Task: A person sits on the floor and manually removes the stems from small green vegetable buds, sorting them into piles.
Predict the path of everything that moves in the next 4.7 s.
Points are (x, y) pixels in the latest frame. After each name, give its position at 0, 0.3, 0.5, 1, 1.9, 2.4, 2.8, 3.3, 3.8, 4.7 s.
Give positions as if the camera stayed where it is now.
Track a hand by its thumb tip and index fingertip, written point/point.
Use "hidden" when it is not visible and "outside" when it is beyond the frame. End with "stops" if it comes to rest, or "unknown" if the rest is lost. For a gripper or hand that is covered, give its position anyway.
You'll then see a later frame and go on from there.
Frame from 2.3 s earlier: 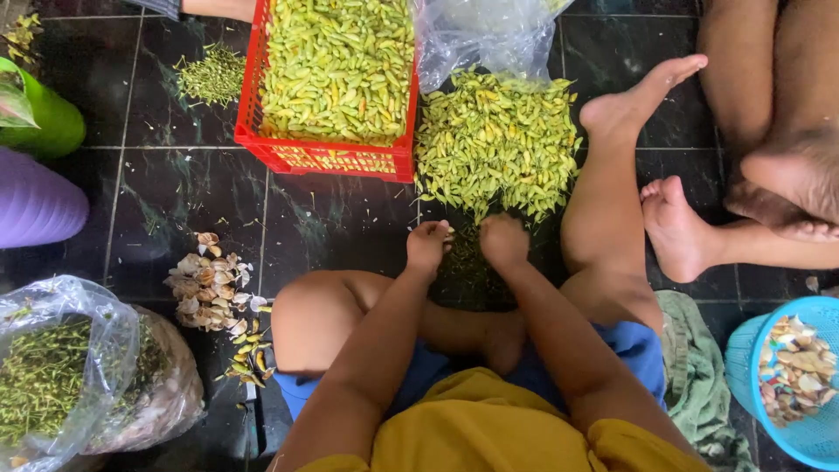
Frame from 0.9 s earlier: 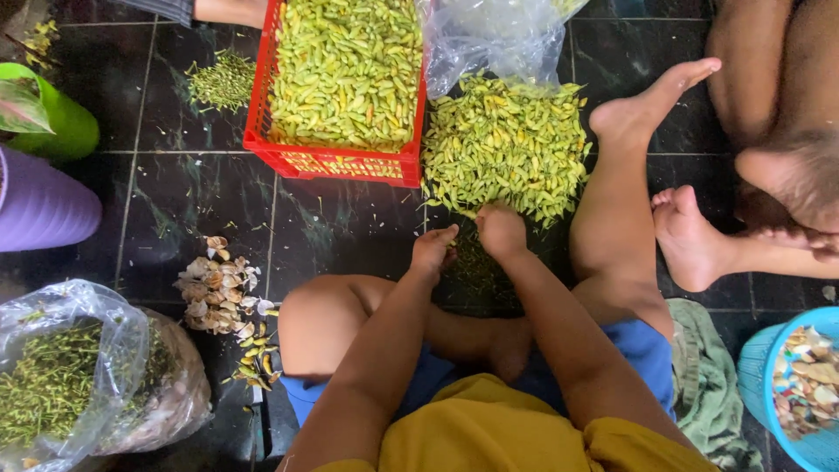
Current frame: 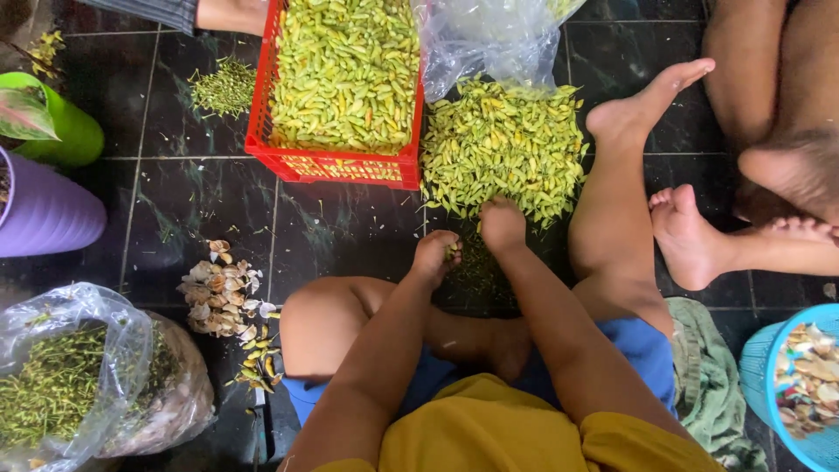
left hand: (454, 236)/(456, 237) (472, 246)/(461, 245) (476, 250)/(469, 245) (470, 248)/(475, 243) (463, 236)/(467, 243) (384, 55)/(345, 26) (473, 267)/(462, 263) (465, 248)/(458, 244) (463, 246)/(465, 242) (473, 255)/(470, 250)
right hand: (478, 212)/(487, 212) (483, 227)/(489, 229) (476, 244)/(478, 244) (497, 219)/(489, 207) (488, 230)/(490, 228) (497, 223)/(495, 217) (480, 232)/(487, 231) (467, 251)/(469, 255) (526, 186)/(531, 175) (470, 242)/(471, 250)

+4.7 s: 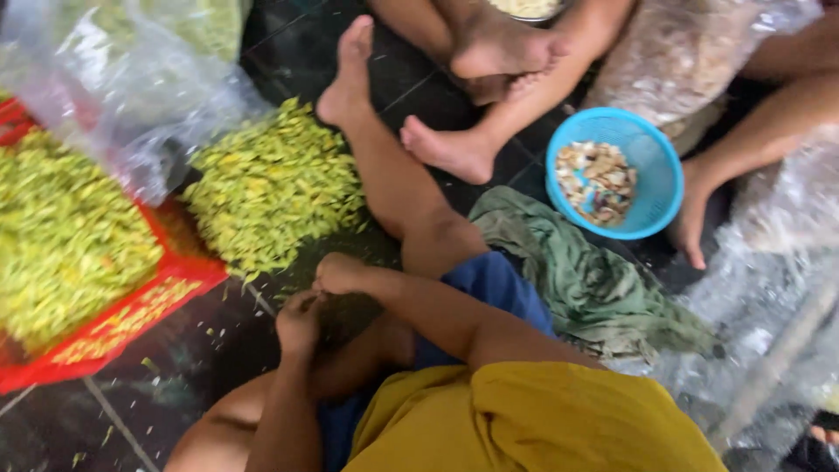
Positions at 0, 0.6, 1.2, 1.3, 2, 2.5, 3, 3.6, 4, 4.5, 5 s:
handful of small green chilies: (307, 322) (306, 326) (312, 318) (311, 321) (310, 311) (301, 317) (296, 310) (304, 306) (309, 303) (308, 295) hidden
left hand: (322, 298)/(318, 295) (293, 306)/(301, 315) (305, 298)/(307, 300) (303, 300)/(305, 302) (303, 297)/(302, 298) (289, 306)/(293, 302) (311, 295)/(307, 297) (324, 298)/(326, 304) (298, 285)/(309, 287) (297, 272)/(302, 273) (292, 278)/(294, 276)
right hand: (313, 288)/(321, 292) (326, 239)/(321, 224) (344, 252)/(345, 257) (344, 248)/(348, 257) (308, 303)/(313, 288) (318, 301)/(321, 300) (322, 240)/(325, 239) (311, 273)/(320, 274) (322, 241)/(329, 232) (304, 287)/(309, 282) (307, 281)/(320, 281)

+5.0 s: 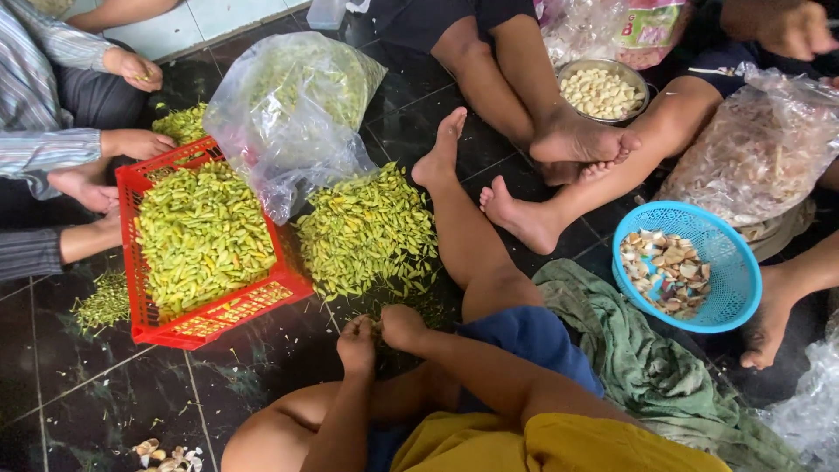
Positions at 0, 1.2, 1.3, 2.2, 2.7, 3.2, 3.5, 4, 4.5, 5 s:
right hand: (378, 324)/(387, 328) (389, 273)/(396, 278) (383, 283)/(391, 287) (378, 325)/(380, 326) (373, 324)/(379, 329) (376, 323)/(381, 326) (385, 316)/(391, 320) (379, 322)/(381, 320) (376, 339)/(376, 339) (395, 329)/(410, 334)

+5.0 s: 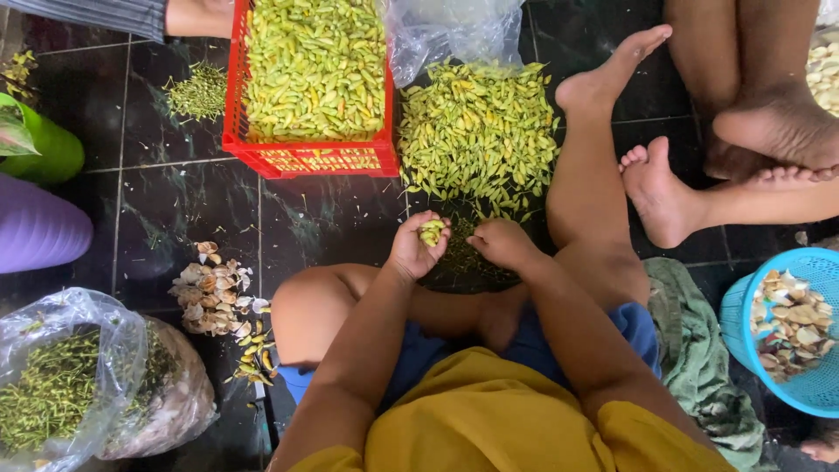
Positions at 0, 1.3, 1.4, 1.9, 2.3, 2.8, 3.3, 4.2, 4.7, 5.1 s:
handful of small green chilies: (430, 232) (450, 223) (444, 228) (451, 231) (443, 238) (441, 248) (438, 249) (439, 251) (438, 236) (440, 251)
left hand: (430, 211)/(435, 216) (469, 226)/(460, 223) (464, 231)/(457, 230) (469, 234)/(464, 231) (446, 223)/(453, 217) (452, 228)/(445, 236) (453, 229)/(447, 235) (448, 231)/(451, 231) (455, 233)/(449, 230) (455, 236)/(453, 233)
right hand: (470, 234)/(483, 245) (465, 215)/(467, 223) (458, 220)/(461, 227) (464, 219)/(468, 226) (494, 186)/(501, 182) (499, 205)/(501, 199) (497, 199)/(499, 202) (496, 203)/(502, 206) (468, 221)/(470, 225) (462, 214)/(464, 219)

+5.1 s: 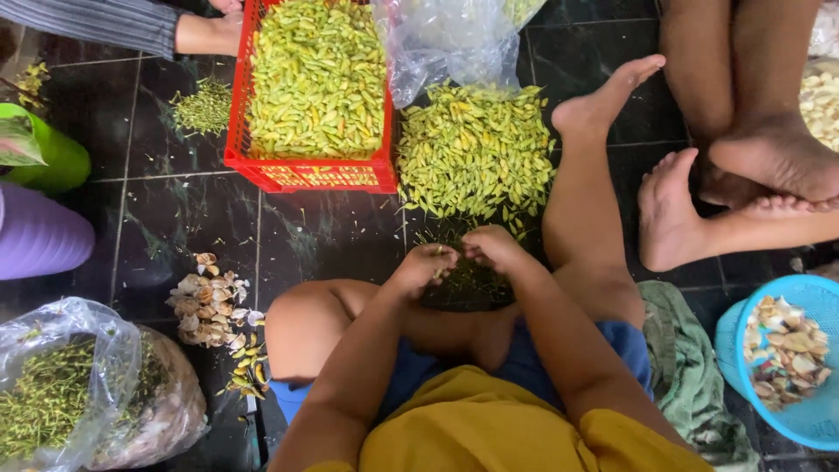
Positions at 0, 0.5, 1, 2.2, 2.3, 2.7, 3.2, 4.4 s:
left hand: (455, 257)/(453, 255) (268, 61)/(250, 89) (429, 247)/(433, 251) (440, 244)/(443, 244) (438, 243)/(440, 240) (467, 259)/(456, 255) (447, 253)/(451, 252) (460, 250)/(456, 250)
right hand: (463, 237)/(465, 241) (511, 227)/(513, 227) (442, 253)/(441, 248) (476, 239)/(486, 242) (489, 231)/(499, 235) (465, 251)/(463, 254) (475, 227)/(481, 238) (467, 239)/(470, 241)

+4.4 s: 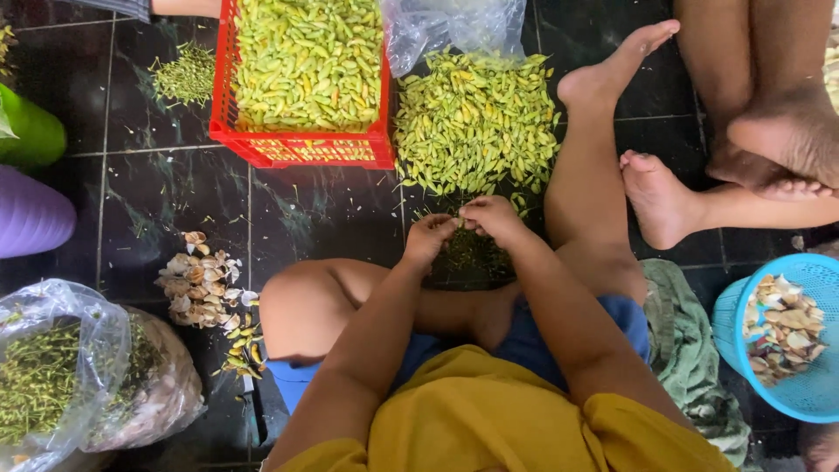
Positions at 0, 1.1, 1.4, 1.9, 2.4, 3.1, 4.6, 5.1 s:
right hand: (461, 210)/(465, 212) (465, 230)/(469, 222) (463, 221)/(464, 224) (504, 222)/(498, 215) (462, 236)/(460, 235) (521, 191)/(521, 197) (464, 232)/(467, 226) (480, 240)/(489, 242)

